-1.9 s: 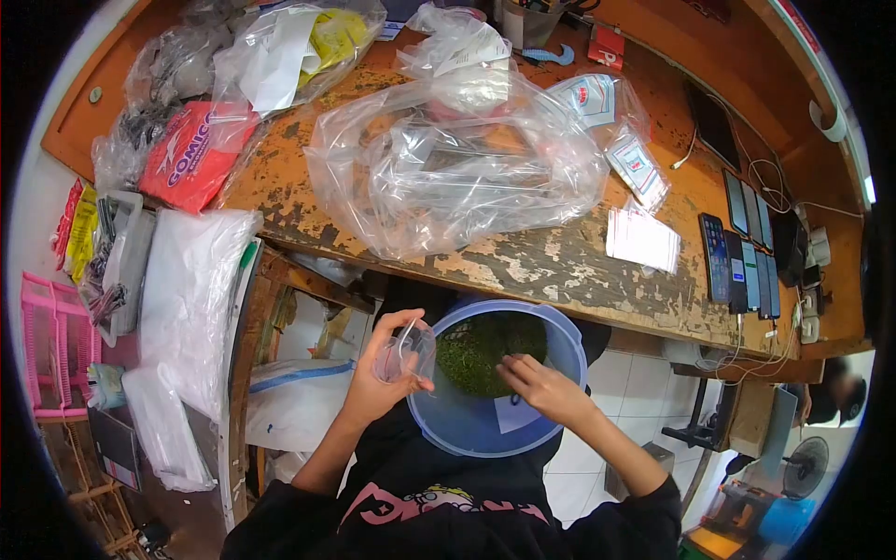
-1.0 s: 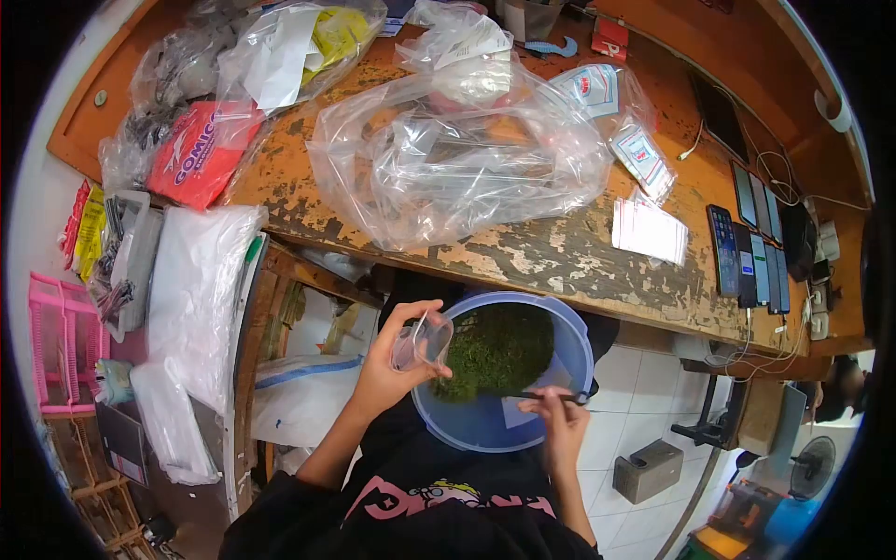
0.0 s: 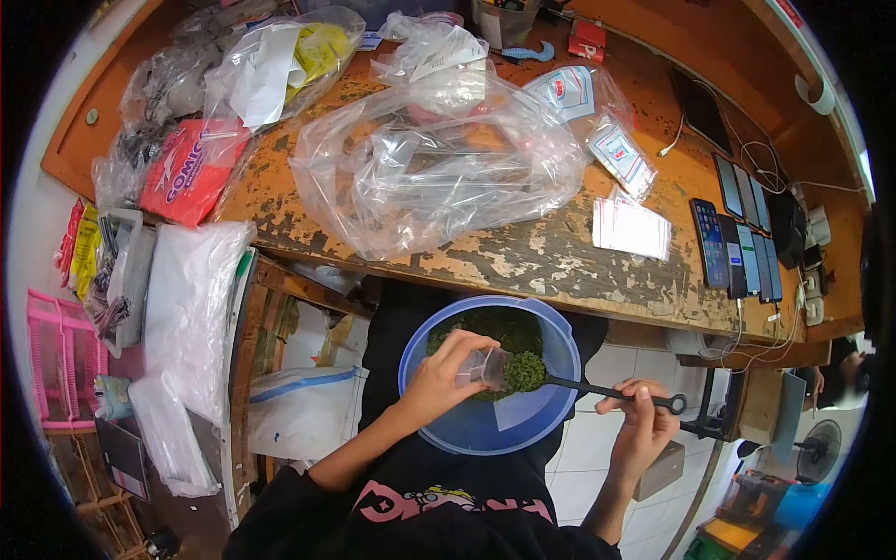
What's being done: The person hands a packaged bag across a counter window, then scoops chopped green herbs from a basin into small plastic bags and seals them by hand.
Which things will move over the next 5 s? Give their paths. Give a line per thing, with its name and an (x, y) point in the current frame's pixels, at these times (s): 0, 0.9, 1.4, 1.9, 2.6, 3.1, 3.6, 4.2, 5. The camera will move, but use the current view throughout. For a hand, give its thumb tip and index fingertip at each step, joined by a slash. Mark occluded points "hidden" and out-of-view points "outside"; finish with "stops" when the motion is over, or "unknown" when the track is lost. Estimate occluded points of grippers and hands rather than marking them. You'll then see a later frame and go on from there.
black long-handled spoon: (591, 388) (561, 389) hidden hidden hidden (448, 404) (448, 404) hidden hidden
small clear zip bag: (484, 368) (485, 364) (490, 361) (512, 372) (507, 380) (490, 172) (447, 143) stops
small clear zip bag: hidden hidden hidden hidden hidden (421, 347) (513, 340) (502, 356) (504, 347)
left hand: (490, 387)/(492, 345) (503, 382)/(494, 339) (505, 380)/(488, 331) (501, 371)/(496, 364) (479, 385)/(475, 379) (435, 353)/(438, 329) (478, 340)/(486, 323) (500, 381)/(492, 372) (493, 376)/(482, 363)
right hand: (645, 389)/(628, 388) (591, 402)/(584, 398) (501, 406)/(512, 373) (533, 371)/(536, 361) (535, 383)/(540, 377) (525, 313)/(538, 266) (552, 342)/(553, 337) (505, 374)/(511, 372) (518, 368)/(522, 366)

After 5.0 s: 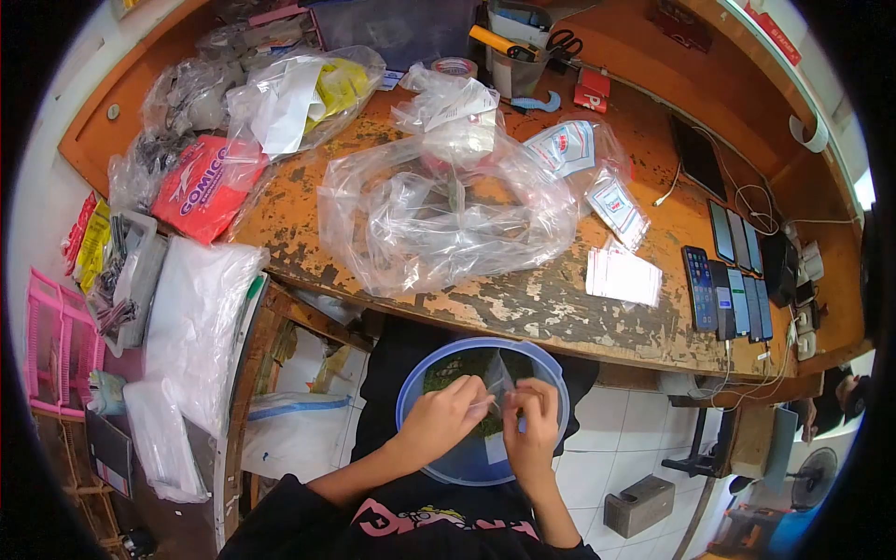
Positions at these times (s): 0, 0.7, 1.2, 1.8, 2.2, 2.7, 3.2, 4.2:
black long-handled spoon: hidden hidden hidden hidden (519, 422) (542, 423) (562, 424) hidden
small clear zip bag: (498, 384) (457, 404) (413, 391) (409, 381) (420, 370) (460, 390) (478, 403) (480, 393)
left hand: (486, 410)/(477, 398) (468, 427)/(470, 373) (411, 410)/(427, 356) (406, 405)/(413, 344) (415, 396)/(422, 335) (464, 420)/(469, 362) (481, 427)/(492, 379) (469, 398)/(470, 370)
right hand: (510, 404)/(514, 402) (492, 408)/(500, 396) (478, 410)/(475, 401) (471, 435)/(466, 430) (550, 423)/(533, 426) (589, 427)/(571, 430) (599, 423)/(582, 424) (498, 460)/(519, 413)

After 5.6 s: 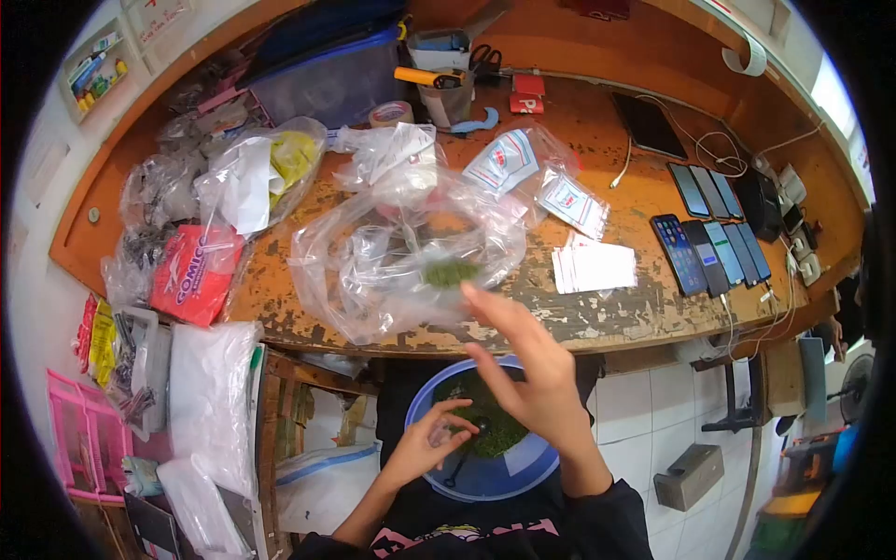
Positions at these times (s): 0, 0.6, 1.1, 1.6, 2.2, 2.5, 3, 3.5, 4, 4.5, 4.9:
black long-handled spoon: (461, 459) hidden hidden hidden hidden hidden hidden hidden hidden (492, 431) (501, 437)
small clear zip bag: (451, 274) (412, 239) stops
small clear zip bag: (440, 435) (471, 423) (495, 413) (491, 426) (487, 441) (484, 448) (474, 447) (425, 445) (405, 432) (408, 429) (412, 425)
left hand: (469, 437)/(466, 401) (491, 415)/(507, 402) (481, 419)/(482, 401) (481, 439)/(474, 436) (485, 453)/(476, 445) (478, 446)/(466, 442) (473, 472)/(473, 425) (442, 474)/(426, 423) (423, 458)/(402, 410) (426, 454)/(404, 404) (431, 452)/(406, 397)
right hand: (478, 344)/(483, 319) (494, 433)/(495, 426) (527, 417)/(527, 414) (492, 431)/(500, 417) (481, 452)/(494, 454) (487, 447)/(488, 441) (484, 459)/(480, 429) (479, 450)/(470, 443) (491, 428)/(474, 413) (495, 431)/(492, 434) (525, 427)/(513, 432)

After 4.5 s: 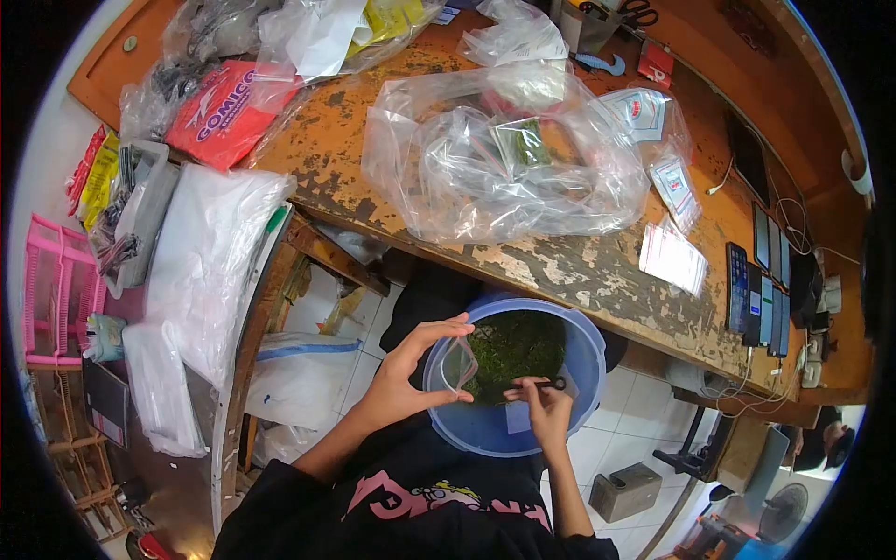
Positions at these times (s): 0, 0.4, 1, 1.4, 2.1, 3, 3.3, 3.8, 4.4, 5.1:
black long-handled spoon: (521, 385) (535, 396) (522, 396) (556, 409) (617, 419) (601, 432) (606, 425) (571, 425) (523, 423) (523, 423)
small clear zip bag: (456, 364) (460, 362) (466, 356) (474, 358) (533, 382) (520, 381) (521, 376) (522, 361) (545, 375) (547, 386)
left hand: (464, 399)/(465, 334) (472, 399)/(472, 326) (481, 395)/(481, 323) (489, 394)/(487, 320) (529, 402)/(554, 353) (536, 407)/(542, 347) (535, 399)/(542, 345) (529, 359)/(534, 319) (540, 369)/(526, 318) (532, 385)/(501, 343)
right hand: (522, 385)/(515, 387) (557, 394)/(541, 394) (539, 393)/(523, 392) (582, 408)/(562, 408) (635, 417)/(617, 415) (583, 429)/(582, 412) (597, 424)/(593, 403) (542, 424)/(555, 392) (544, 395)/(555, 377) (588, 393)/(596, 393)

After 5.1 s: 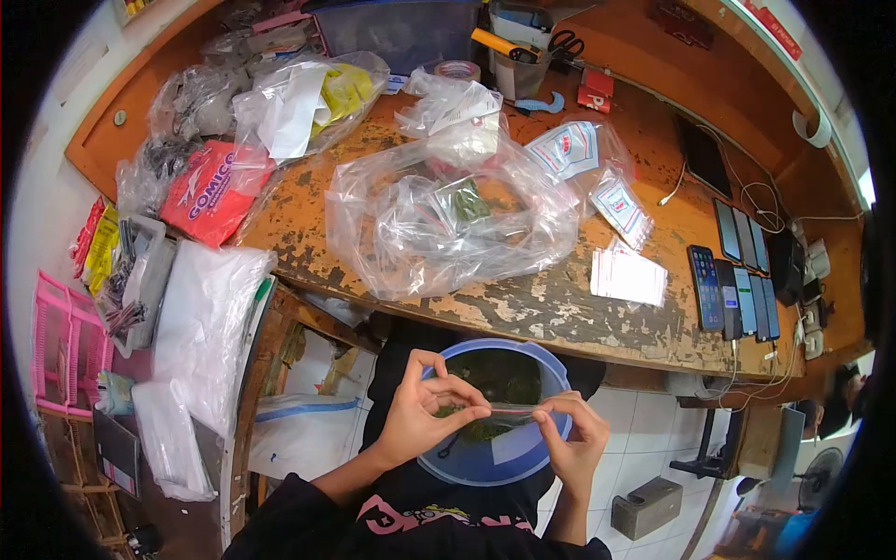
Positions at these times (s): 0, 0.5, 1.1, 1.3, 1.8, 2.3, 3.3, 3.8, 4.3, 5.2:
small clear zip bag: (510, 413) (470, 319) (379, 191) stops
few empty clear zip bags: hidden (635, 274) (635, 271) (638, 271) (541, 351) (529, 362) (442, 334) (318, 220) stops
left hand: (480, 409)/(445, 376) (486, 332)/(488, 303) (441, 338)/(429, 295) (451, 351)/(454, 330) (541, 348)/(562, 333) (512, 354)/(533, 336) (428, 349)/(446, 332) (310, 185)/(310, 191) (305, 181)/(306, 189) (303, 182)/(303, 189)
right hand: (536, 412)/(543, 411) (588, 349)/(598, 336) (626, 287)/(635, 278) (638, 288)/(641, 279) (554, 364)/(567, 353) (570, 368)/(569, 372) (534, 373)/(532, 368) (519, 235)/(515, 226) (427, 144)/(438, 108) (426, 103)/(431, 62)

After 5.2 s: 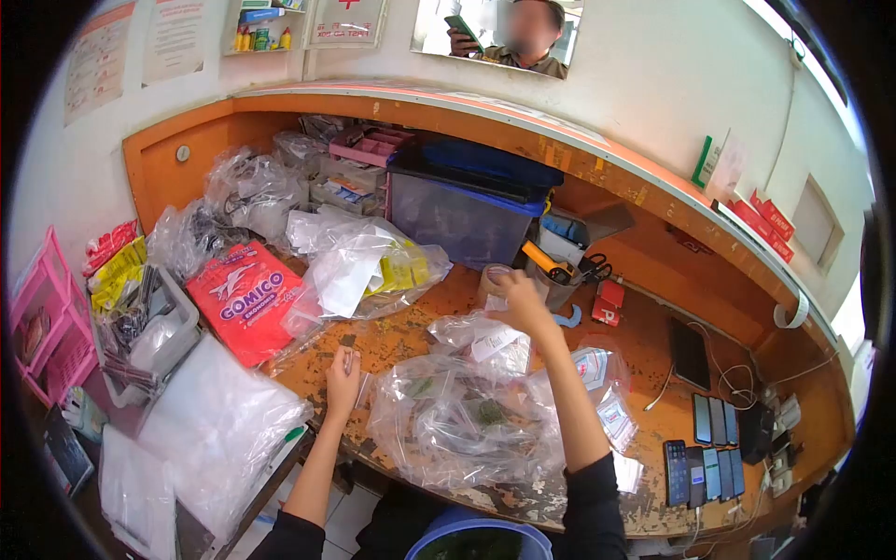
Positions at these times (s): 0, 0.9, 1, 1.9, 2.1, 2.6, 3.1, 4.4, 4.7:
few empty clear zip bags: (360, 388) (359, 389) (360, 388) (359, 389) (359, 387) (438, 495) (523, 549) (509, 551) (509, 556)
clear bag with red box and receipt: (490, 340) (590, 81) (597, 75) (541, 82) (537, 86) hidden hidden (574, 61) (574, 61)
left hand: (356, 353)/(352, 357) (356, 355)/(352, 357) (355, 354)/(352, 356) (356, 354)/(351, 357) (353, 352)/(350, 356) (426, 470)/(426, 445) (518, 528)/(517, 524) outside/(489, 553) outside/(509, 556)
right hand: (483, 320)/(494, 281) (624, 13)/outside (614, 5)/outside (546, 110)/(566, 109) (535, 117)/(547, 126) (491, 547)/(499, 527) (547, 551)/(546, 551) (515, 559)/(524, 556) outside/(518, 552)

